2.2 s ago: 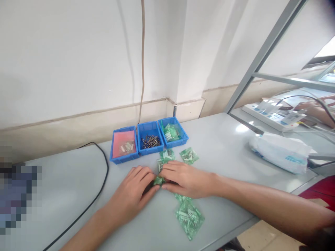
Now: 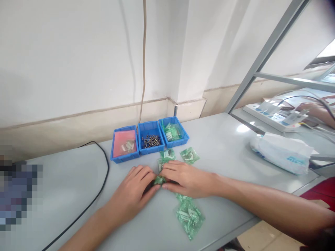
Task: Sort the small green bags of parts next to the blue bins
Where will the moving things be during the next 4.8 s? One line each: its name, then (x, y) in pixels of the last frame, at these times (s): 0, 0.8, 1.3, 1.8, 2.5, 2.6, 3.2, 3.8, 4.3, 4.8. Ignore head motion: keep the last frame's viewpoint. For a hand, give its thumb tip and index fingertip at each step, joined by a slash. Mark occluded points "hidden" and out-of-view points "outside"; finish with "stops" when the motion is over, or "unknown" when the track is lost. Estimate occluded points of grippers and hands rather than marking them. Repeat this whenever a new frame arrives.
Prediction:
small green bag of white parts: (160, 180) (159, 179) (160, 181) (158, 173) (159, 176) (158, 174) (158, 175) (158, 169) (157, 176) (159, 168)
left hand: (157, 184)/(154, 187) (157, 184)/(154, 187) (157, 186)/(154, 187) (154, 181)/(152, 187) (152, 181)/(156, 170) (150, 181)/(155, 165) (150, 177)/(155, 173) (146, 175)/(150, 165) (147, 175)/(152, 174) (148, 180)/(154, 178)
right hand: (162, 187)/(165, 184) (162, 187)/(165, 185) (163, 187)/(164, 185) (164, 178)/(164, 174) (167, 173)/(168, 176) (167, 172)/(168, 173) (165, 170)/(162, 173) (166, 167)/(166, 166) (163, 175)/(160, 172) (167, 165)/(168, 163)

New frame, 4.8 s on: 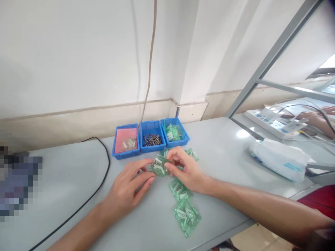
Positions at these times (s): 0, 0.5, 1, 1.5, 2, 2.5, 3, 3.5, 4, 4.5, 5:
small green bag of white parts: (160, 166) (163, 173) (161, 174) (159, 173) (159, 141) stops
green bag full of white parts: (187, 218) (187, 218) (187, 218) (187, 218) (187, 218) (187, 218) (181, 196) (179, 173) stops
small green bag of white parts: (180, 190) (180, 190) (180, 190) (180, 190) (180, 190) (180, 190) (176, 180) (162, 164) (158, 159) (159, 155) (157, 153)
left hand: (148, 177)/(154, 176) (148, 176)/(157, 166) (149, 175)/(155, 171) (148, 176)/(150, 177) (149, 177)/(155, 178) (151, 179)/(156, 181) (150, 178)/(154, 181) (147, 169)/(150, 171) (149, 168)/(150, 154) (156, 155)/(159, 160) (156, 154)/(149, 165)
right hand: (167, 164)/(169, 162) (168, 168)/(167, 168) (167, 167)/(165, 173) (169, 171)/(166, 173) (168, 157)/(161, 145) (170, 158)/(161, 149) (177, 205)/(168, 162) (160, 165)/(157, 163) (160, 153)/(163, 153) (165, 148)/(163, 155) (168, 158)/(163, 160)

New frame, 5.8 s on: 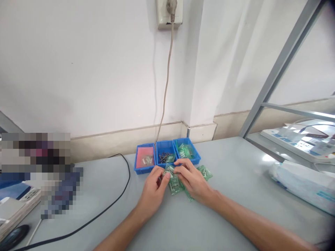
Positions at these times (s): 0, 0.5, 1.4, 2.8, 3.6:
left hand: (169, 174)/(167, 184) (169, 174)/(169, 178) (170, 175)/(168, 190) (167, 174)/(167, 169) (171, 175)/(171, 177)

